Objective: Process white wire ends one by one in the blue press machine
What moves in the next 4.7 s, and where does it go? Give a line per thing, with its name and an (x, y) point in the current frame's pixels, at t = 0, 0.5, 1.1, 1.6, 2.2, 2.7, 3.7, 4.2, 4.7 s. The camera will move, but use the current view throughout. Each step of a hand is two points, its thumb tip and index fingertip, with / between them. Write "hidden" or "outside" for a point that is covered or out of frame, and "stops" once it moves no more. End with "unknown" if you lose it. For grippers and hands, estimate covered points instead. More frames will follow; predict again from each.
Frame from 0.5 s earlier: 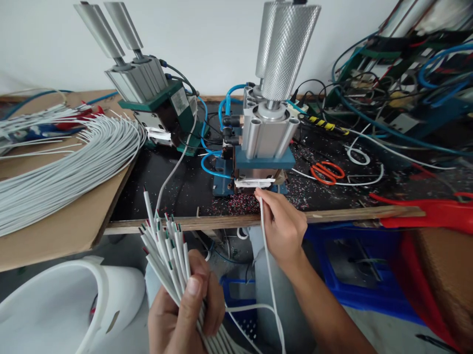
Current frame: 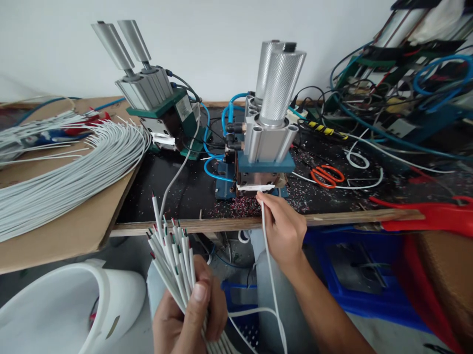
bundle of white wires: (184, 275) (185, 275) (188, 289) (199, 289) (197, 289) outside (193, 282) (208, 283) (223, 285)
single white wire: (270, 272) (254, 291) (238, 307) (223, 322) hidden hidden hidden hidden hidden
single white wire: hidden hidden hidden hidden hidden hidden (246, 347) (258, 353) outside
right hand: (263, 211)/(257, 195) (256, 248)/(247, 237) unknown

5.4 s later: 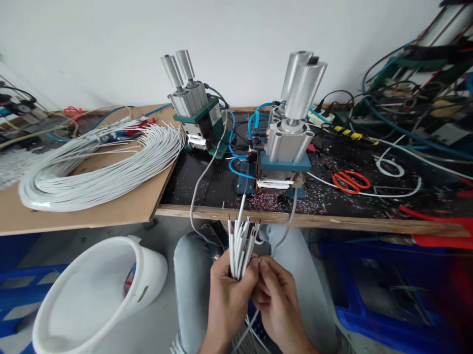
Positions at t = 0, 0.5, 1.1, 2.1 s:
single white wire: (251, 322) (253, 315) (256, 311) (256, 311)
left hand: (257, 257)/(258, 269) (254, 254)/(253, 266) (257, 252)/(257, 257) (256, 252)/(255, 264)

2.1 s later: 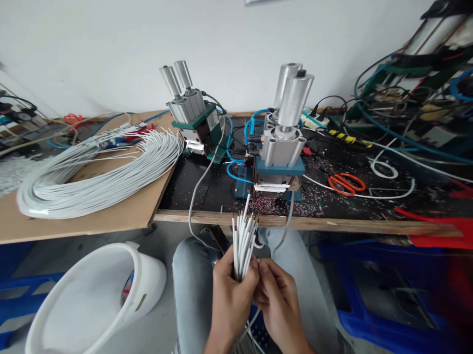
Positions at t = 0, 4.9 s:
right hand: (261, 266)/(253, 286) (262, 255)/(254, 273)

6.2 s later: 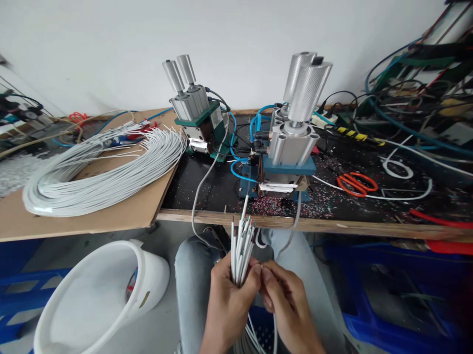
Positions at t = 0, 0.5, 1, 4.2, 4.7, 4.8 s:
bundle of white wires: (240, 262) (242, 259) (243, 260) (230, 263) (238, 258) (243, 260)
left hand: (262, 262)/(257, 275) (260, 259)/(256, 269) (259, 259)/(256, 268) (251, 258)/(250, 263) (252, 257)/(253, 263) (263, 260)/(257, 272)

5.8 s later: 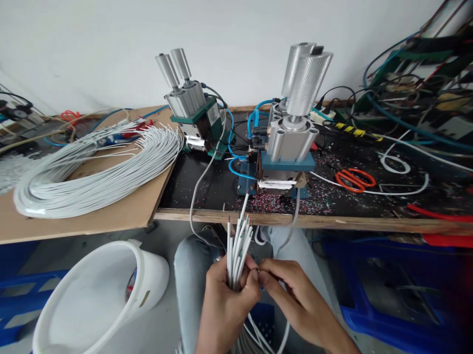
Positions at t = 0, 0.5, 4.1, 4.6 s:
bundle of white wires: (236, 263) (240, 258) (228, 255) (243, 258)
single white wire: (287, 330) (276, 321) (266, 306) hidden
left hand: (259, 268)/(253, 272) (263, 258)/(255, 272) (242, 251)/(245, 252) (261, 257)/(257, 271)
right hand: (258, 272)/(258, 291) (265, 266)/(257, 285) (263, 283)/(253, 270) (265, 252)/(251, 246)

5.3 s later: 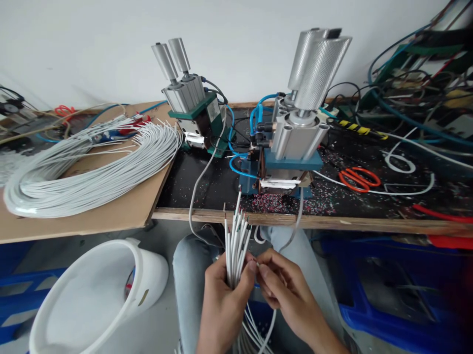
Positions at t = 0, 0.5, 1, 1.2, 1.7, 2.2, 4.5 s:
bundle of white wires: (236, 260) (240, 262) (239, 261) (240, 261) (241, 260) (235, 249) (231, 256)
single white wire: (273, 320) (274, 334) (261, 319) (261, 320) (260, 320) (261, 306) (261, 304)
left hand: (255, 256)/(252, 266) (258, 271)/(256, 276) (255, 257)/(255, 268) (254, 258)/(255, 266) (253, 257)/(254, 265) (251, 250)/(246, 261) (255, 252)/(249, 257)
right hand: (259, 266)/(251, 277) (265, 281)/(258, 267) (261, 270)/(248, 277) (259, 269)/(246, 279) (259, 274)/(256, 267) (267, 294)/(247, 278) (263, 287)/(254, 274)

